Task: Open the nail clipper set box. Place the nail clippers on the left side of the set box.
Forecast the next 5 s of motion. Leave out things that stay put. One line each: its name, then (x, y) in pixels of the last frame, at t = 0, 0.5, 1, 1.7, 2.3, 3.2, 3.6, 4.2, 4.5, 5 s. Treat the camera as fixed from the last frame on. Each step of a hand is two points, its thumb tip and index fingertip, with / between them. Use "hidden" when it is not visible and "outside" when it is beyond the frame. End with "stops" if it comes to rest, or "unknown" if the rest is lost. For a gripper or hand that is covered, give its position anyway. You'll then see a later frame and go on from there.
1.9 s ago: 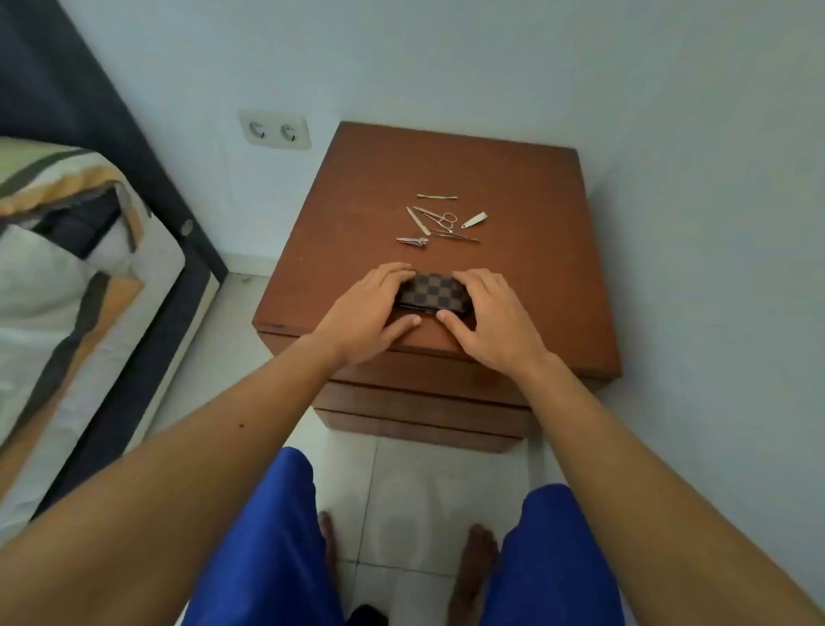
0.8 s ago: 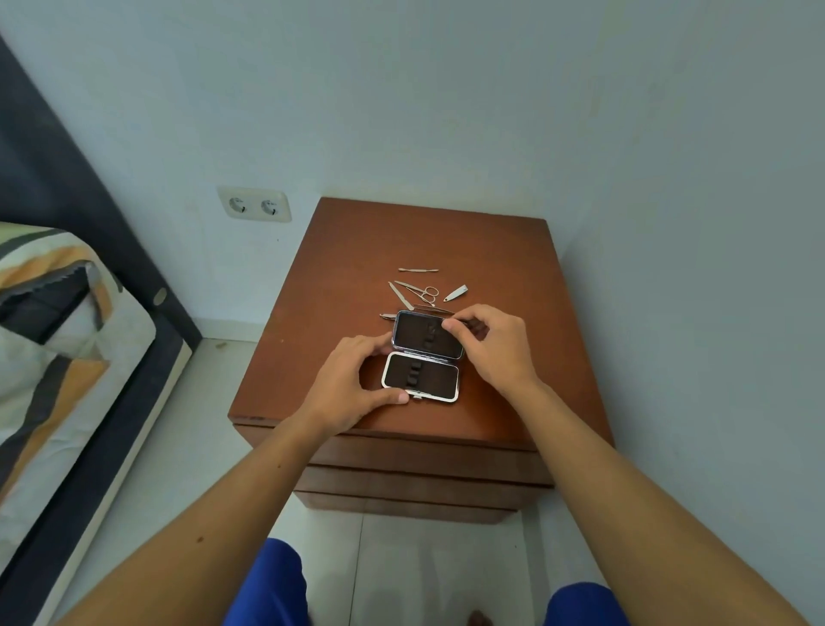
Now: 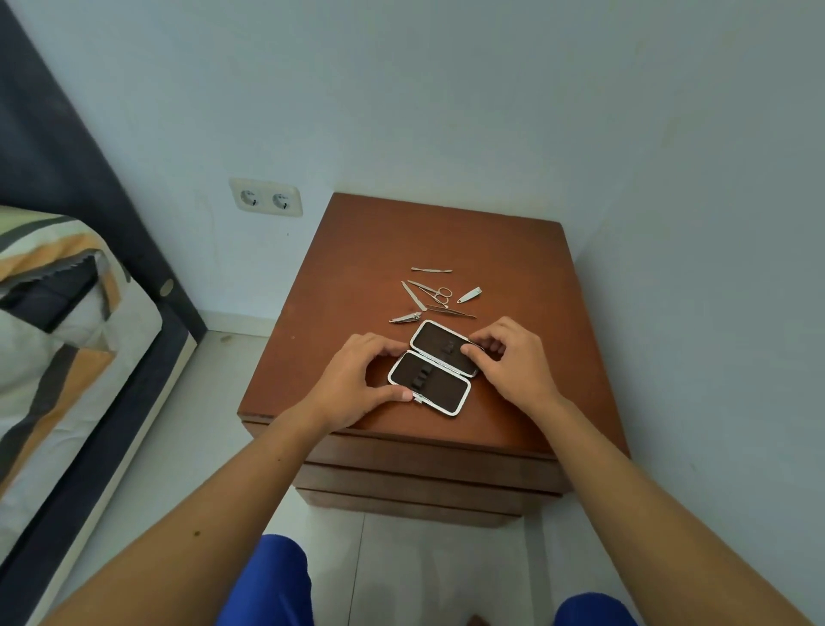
checkered manicure set case: (437, 367) (434, 392) (427, 388) stops
slanted silver nail clipper: (406, 318) (406, 318) (406, 318) (406, 318) (406, 315) (402, 358) (397, 371) stops
left hand: (411, 392)/(406, 346) (392, 382)/(388, 356) (408, 428)/(387, 345) (406, 421)/(388, 344) stops
right hand: (464, 349)/(469, 343) (467, 434)/(480, 417) (450, 430)/(466, 350) (439, 354)/(445, 326) (415, 317)/(411, 315) (403, 342)/(401, 345) (397, 357)/(405, 332) (392, 387)/(396, 354) (395, 388)/(400, 352) (406, 358)/(409, 334)

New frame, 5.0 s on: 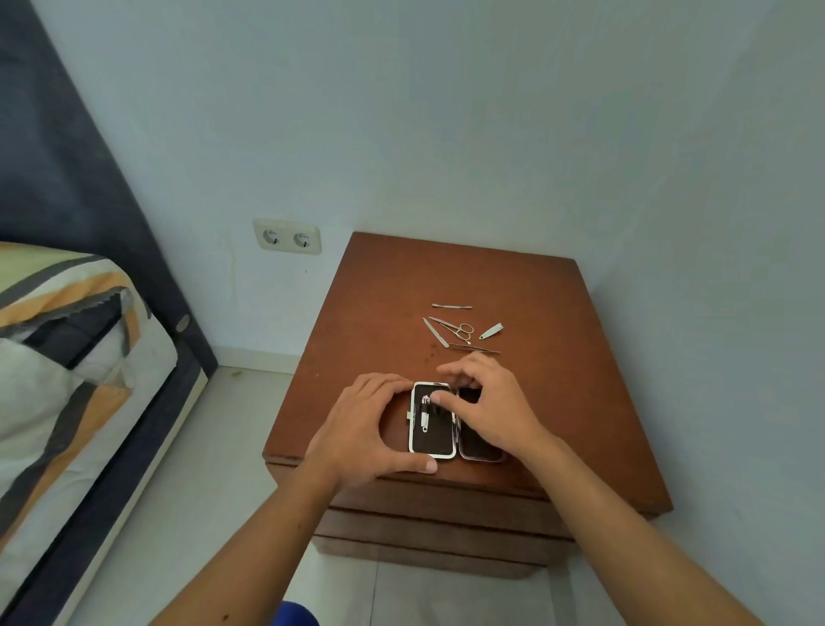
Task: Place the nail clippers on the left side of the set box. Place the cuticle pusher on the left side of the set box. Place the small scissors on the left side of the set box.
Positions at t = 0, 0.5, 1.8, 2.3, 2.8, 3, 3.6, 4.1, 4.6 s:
silver nail clipper: (491, 330) (490, 331) (456, 387) (446, 394) (446, 401) (445, 408) stops
right hand: (433, 396)/(435, 371) (496, 333)/(490, 317) (466, 381)/(455, 372) (455, 381)/(440, 374) (441, 417)/(442, 387) (440, 424)/(442, 392) (468, 378)/(466, 365) (465, 328)/(465, 318) (466, 329)/(475, 322)

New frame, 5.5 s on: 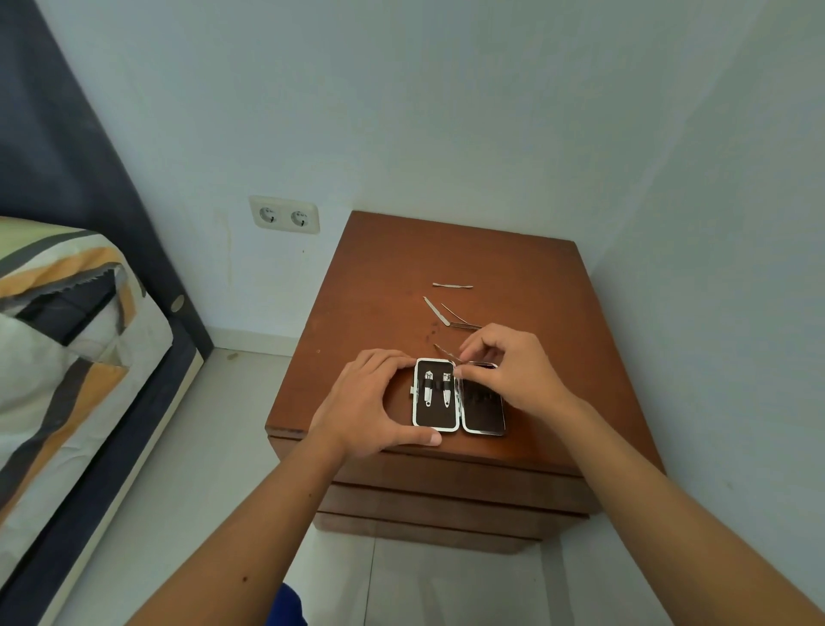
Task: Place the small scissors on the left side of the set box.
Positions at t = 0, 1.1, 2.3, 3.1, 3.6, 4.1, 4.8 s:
small silver scissors: (452, 358) (455, 358) (440, 412) (443, 421) (438, 403) (436, 398) (436, 395)
left hand: (441, 437)/(418, 360) (441, 436)/(417, 359) (424, 433)/(420, 351) stops
right hand: (457, 373)/(465, 364) (455, 367)/(443, 326) (443, 419)/(437, 380) (441, 432)/(435, 401) (435, 410)/(435, 386) (431, 402)/(435, 360) (442, 394)/(441, 365)

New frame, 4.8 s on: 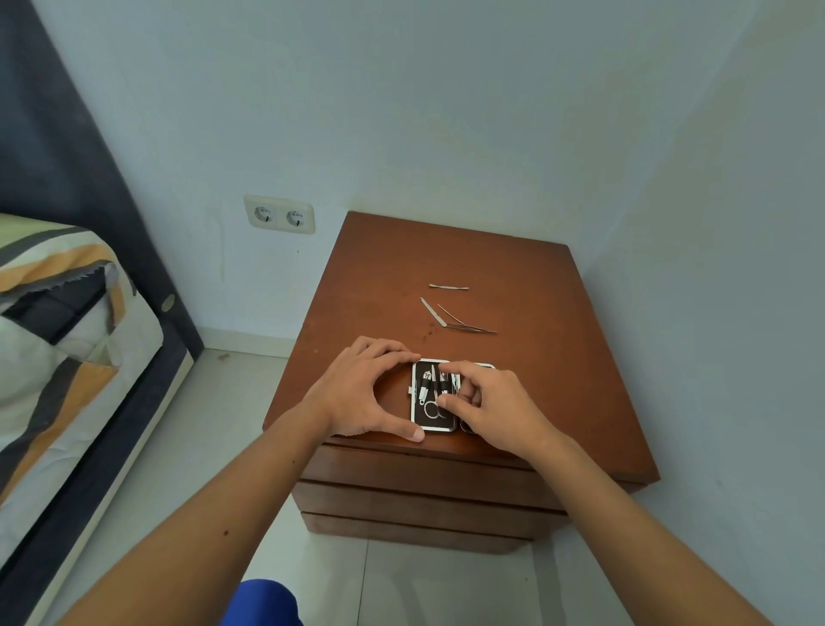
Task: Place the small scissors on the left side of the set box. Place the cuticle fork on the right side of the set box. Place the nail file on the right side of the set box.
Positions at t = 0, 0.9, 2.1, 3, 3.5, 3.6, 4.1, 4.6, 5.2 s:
long metal cuticle fork: (470, 329) (465, 328) (485, 356) (485, 386) (482, 398) stops
flat metal nail file: (433, 312) (433, 312) (433, 312) (433, 312) (433, 312) (433, 312) (428, 308) (427, 320) (462, 348)
right hand: (440, 394)/(439, 365) (469, 327)/(468, 321) (473, 354)/(476, 331) (476, 411)/(471, 361) (473, 364)/(474, 346) (464, 339)/(464, 330) (429, 307)/(432, 311) (432, 319)/(437, 320) (463, 341)/(458, 323)

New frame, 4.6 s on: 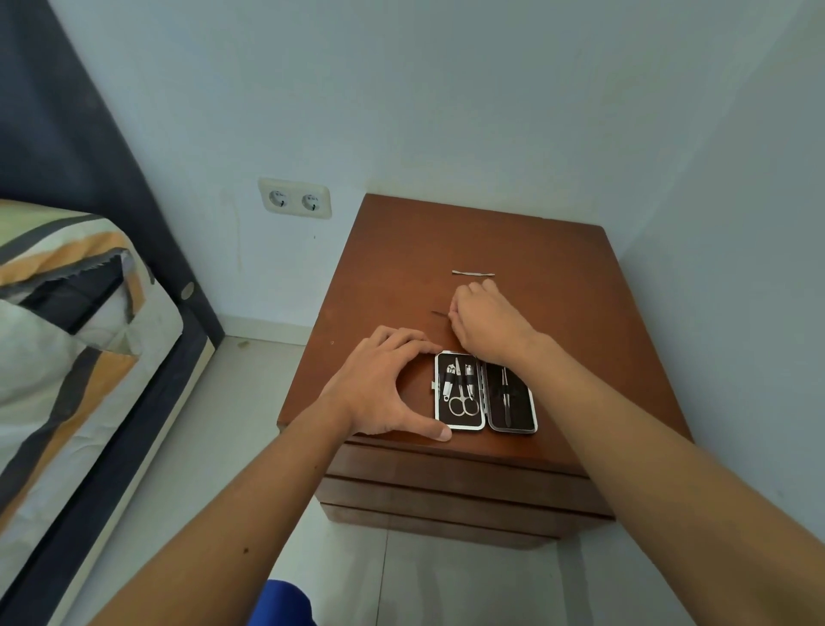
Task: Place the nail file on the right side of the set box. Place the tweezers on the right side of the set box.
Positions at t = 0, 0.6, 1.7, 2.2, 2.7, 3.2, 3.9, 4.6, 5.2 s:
flat metal nail file: (450, 310) (489, 340) (494, 377) (496, 396) stops
thin metal pick: (477, 303) (477, 303) (477, 303) (477, 303) (477, 303) (477, 302) (483, 298) (522, 342) (513, 361)
right hand: (456, 309)/(460, 309) (489, 332)/(484, 313) (495, 399)/(489, 357) (498, 399)/(492, 383) (497, 398)/(490, 378) (488, 310)/(486, 307) (493, 309)/(490, 305) (522, 339)/(514, 321) (511, 359)/(512, 343)

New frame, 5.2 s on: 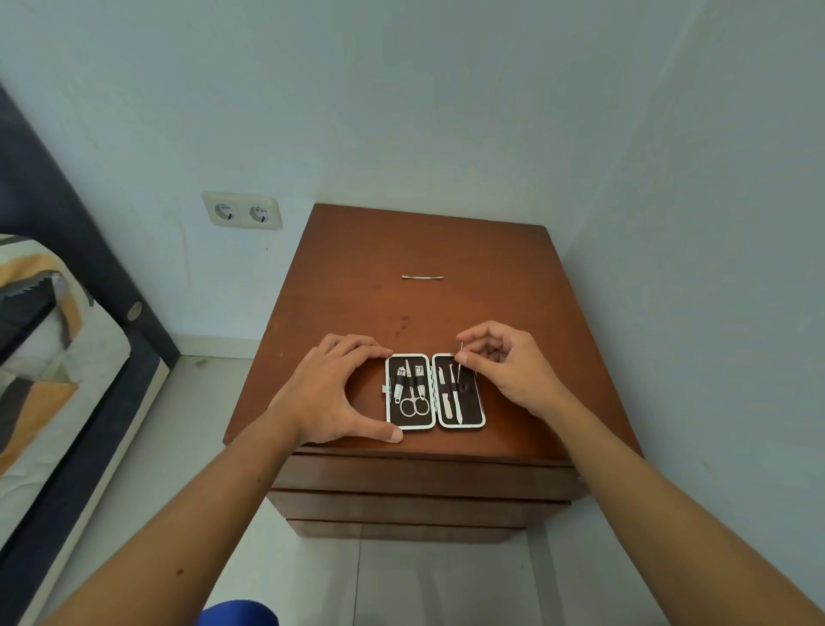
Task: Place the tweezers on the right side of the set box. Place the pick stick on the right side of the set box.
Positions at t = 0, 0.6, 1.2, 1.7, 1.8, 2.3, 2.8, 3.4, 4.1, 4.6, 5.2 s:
thin metal pick: (460, 360) (459, 364) (462, 382) (463, 389) stops
short flat metal manicure stick: (423, 278) (423, 278) (423, 278) (423, 278) (423, 278) (423, 278) (424, 276) (428, 286) (475, 352) (467, 363) (471, 376)
right hand: (458, 358)/(459, 343) (461, 365)/(456, 345) (465, 396)/(457, 361) (463, 405)/(458, 381) (464, 408)/(458, 384) (447, 300)/(444, 295) (412, 276)/(408, 270) (430, 278)/(430, 284) (474, 337)/(475, 328) (460, 351)/(460, 341) (470, 393)/(463, 354)

